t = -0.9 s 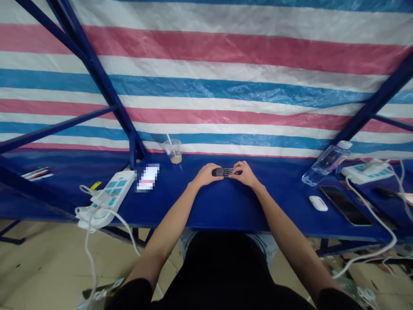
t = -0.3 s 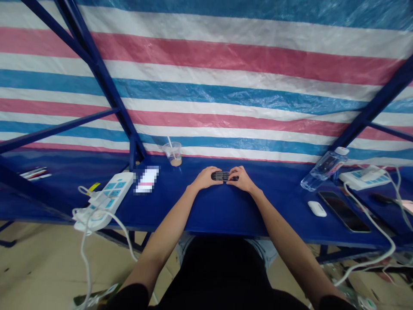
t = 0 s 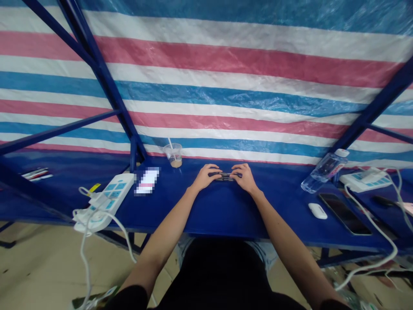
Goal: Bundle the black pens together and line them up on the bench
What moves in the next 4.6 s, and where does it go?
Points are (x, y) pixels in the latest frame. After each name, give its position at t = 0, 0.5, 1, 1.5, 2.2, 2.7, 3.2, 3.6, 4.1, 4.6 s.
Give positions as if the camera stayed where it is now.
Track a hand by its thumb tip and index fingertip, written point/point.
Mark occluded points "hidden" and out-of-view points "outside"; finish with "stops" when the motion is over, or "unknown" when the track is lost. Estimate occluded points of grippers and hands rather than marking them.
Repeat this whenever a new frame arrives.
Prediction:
left hand: (221, 176)/(222, 172) (218, 170)/(217, 176) (217, 167)/(213, 178) (220, 173)/(221, 174) (220, 172)/(221, 171) (219, 171)/(218, 176) (222, 176)/(221, 172) stops

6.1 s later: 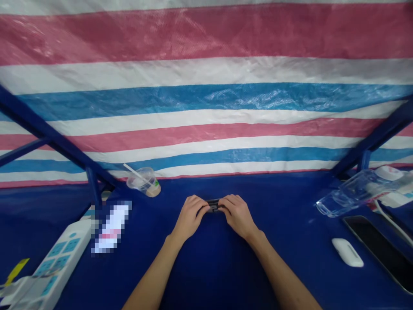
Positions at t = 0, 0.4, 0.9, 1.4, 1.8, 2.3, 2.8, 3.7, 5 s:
left hand: (209, 206)/(209, 209) (209, 207)/(210, 209) (207, 206)/(209, 206) (207, 207)/(209, 206) (215, 209)/(219, 208) (208, 206)/(210, 207) (208, 207)/(209, 210) (207, 206)/(208, 206) (207, 207)/(208, 206)

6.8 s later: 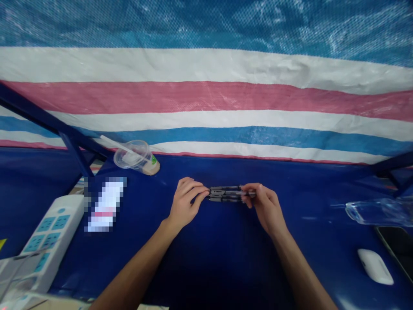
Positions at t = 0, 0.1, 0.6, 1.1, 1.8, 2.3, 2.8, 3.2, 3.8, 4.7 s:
left hand: (207, 191)/(209, 191) (207, 191)/(209, 192) (207, 192)/(209, 193) (209, 193)/(210, 193) (210, 186)/(211, 187) (208, 179)/(208, 180) (210, 183)/(210, 183) (210, 185)/(212, 184) (212, 193)/(216, 182) (217, 207)/(220, 188)
right hand: (257, 185)/(242, 190) (262, 182)/(241, 190) (263, 180)/(243, 190) (258, 184)/(250, 197) (253, 187)/(243, 188) (240, 177)/(241, 180) (241, 180)/(240, 182) (241, 183)/(240, 184) (242, 187)/(240, 180) (237, 194)/(236, 189)

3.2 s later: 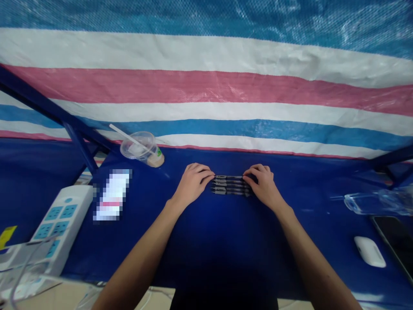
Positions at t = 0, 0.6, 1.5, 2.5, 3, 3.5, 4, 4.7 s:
left hand: (214, 176)/(215, 176) (216, 183)/(220, 173) (221, 197)/(223, 179) (223, 197)/(223, 195) (223, 197)/(223, 194) (223, 193)/(225, 189) (224, 191)/(224, 190) (218, 187)/(220, 184)
right hand: (245, 174)/(243, 176) (246, 178)/(244, 171) (241, 184)/(240, 179) (230, 199)/(232, 197) (229, 199)/(229, 197) (234, 192)/(231, 191) (235, 190)/(231, 192) (240, 187)/(232, 184)

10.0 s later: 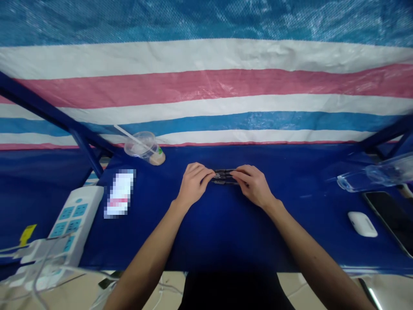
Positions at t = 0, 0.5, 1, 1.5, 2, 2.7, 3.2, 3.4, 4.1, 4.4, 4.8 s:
left hand: (214, 174)/(214, 175) (217, 177)/(217, 178) (223, 183)/(224, 181) (221, 180)/(219, 179) (219, 178)/(218, 179) (214, 174)/(215, 172) (215, 175)/(215, 174) (213, 172)/(212, 169) (213, 166)/(216, 163) (217, 171)/(219, 165) (222, 185)/(223, 172)
right hand: (236, 176)/(229, 175) (233, 179)/(228, 176) (229, 182)/(227, 181) (230, 180)/(228, 180) (230, 179)/(229, 178) (259, 154)/(237, 167) (256, 156)/(242, 171) (244, 163)/(238, 165) (240, 164)/(237, 163) (238, 165)/(236, 166) (241, 169)/(236, 167)

